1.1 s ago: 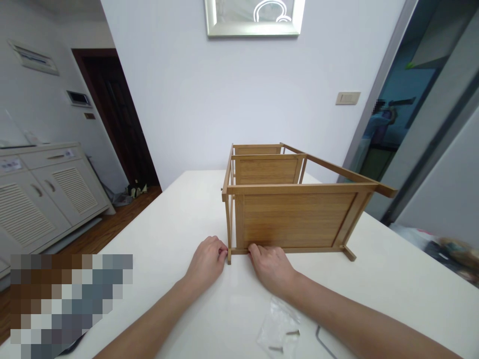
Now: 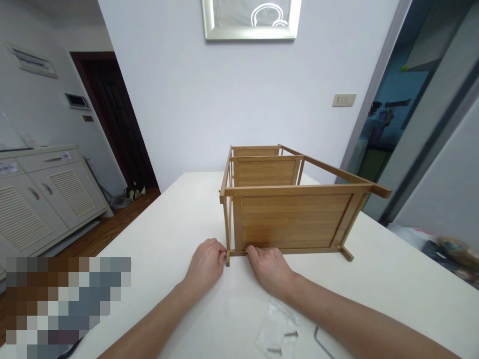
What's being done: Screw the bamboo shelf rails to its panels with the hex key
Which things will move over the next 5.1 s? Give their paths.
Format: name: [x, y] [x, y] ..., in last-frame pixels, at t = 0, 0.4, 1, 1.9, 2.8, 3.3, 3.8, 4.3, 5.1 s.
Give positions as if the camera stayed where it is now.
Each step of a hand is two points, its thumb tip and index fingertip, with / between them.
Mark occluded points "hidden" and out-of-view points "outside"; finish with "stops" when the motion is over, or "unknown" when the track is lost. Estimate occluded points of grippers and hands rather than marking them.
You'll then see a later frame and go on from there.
bamboo shelf rack: [286, 201] [285, 201] [287, 201] [255, 200] [249, 204] [243, 204] stops
metal screw: [291, 334] [291, 334] [291, 334] hidden hidden hidden [307, 257] stops
left hand: [219, 252]/[225, 258] [219, 252]/[225, 257] [231, 250]/[226, 245] [201, 242]/[202, 244] [276, 273]/[281, 273] [297, 259]/[300, 251] [301, 259]/[298, 256] [294, 258]/[298, 254] [292, 259]/[299, 257]
right hand: [255, 256]/[252, 259] [253, 255]/[250, 257] [254, 255]/[250, 256] [302, 337]/[298, 351] [341, 285]/[329, 281] [326, 253]/[316, 251] [321, 258]/[315, 258] [321, 258]/[315, 258] [322, 260]/[313, 250]

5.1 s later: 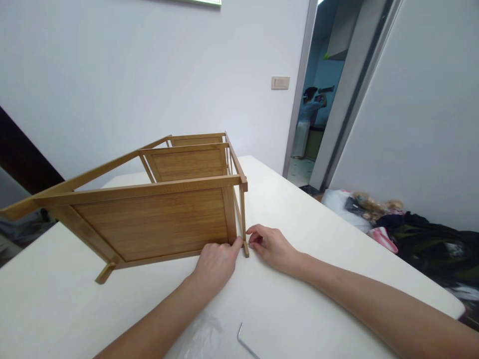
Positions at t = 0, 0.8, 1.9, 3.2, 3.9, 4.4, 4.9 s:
right hand: [255, 243]/[247, 236] [254, 243]/[247, 235] [251, 241]/[249, 248] stops

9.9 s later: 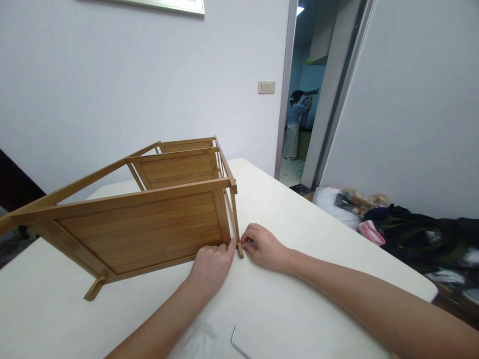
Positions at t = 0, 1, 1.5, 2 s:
left hand: [223, 252]/[232, 244] [223, 253]/[231, 245] [229, 269]/[230, 284] outside/[187, 320]

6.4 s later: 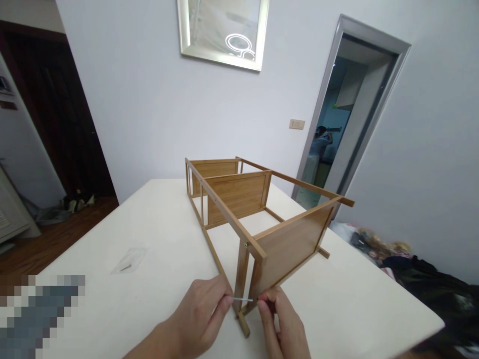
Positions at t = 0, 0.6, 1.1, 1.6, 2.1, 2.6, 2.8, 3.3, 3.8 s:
bamboo shelf rack: [253, 224] [253, 220] [249, 215] stops
silver hex key: [242, 299] [253, 314] [244, 303] [219, 294] [222, 300] [222, 305] [224, 309] stops
left hand: [227, 300]/[230, 310] [242, 302]/[241, 316] [232, 291]/[232, 306] [209, 293]/[210, 306] [215, 300]/[214, 315] [213, 306]/[211, 325] [215, 312]/[213, 331] stops
right hand: [263, 302]/[259, 307] [267, 331]/[262, 308] [253, 329]/[242, 304] [259, 278]/[243, 284] [263, 278]/[247, 286] [265, 284]/[247, 291] [266, 285]/[248, 290] [266, 291]/[249, 294] [266, 291]/[248, 294]

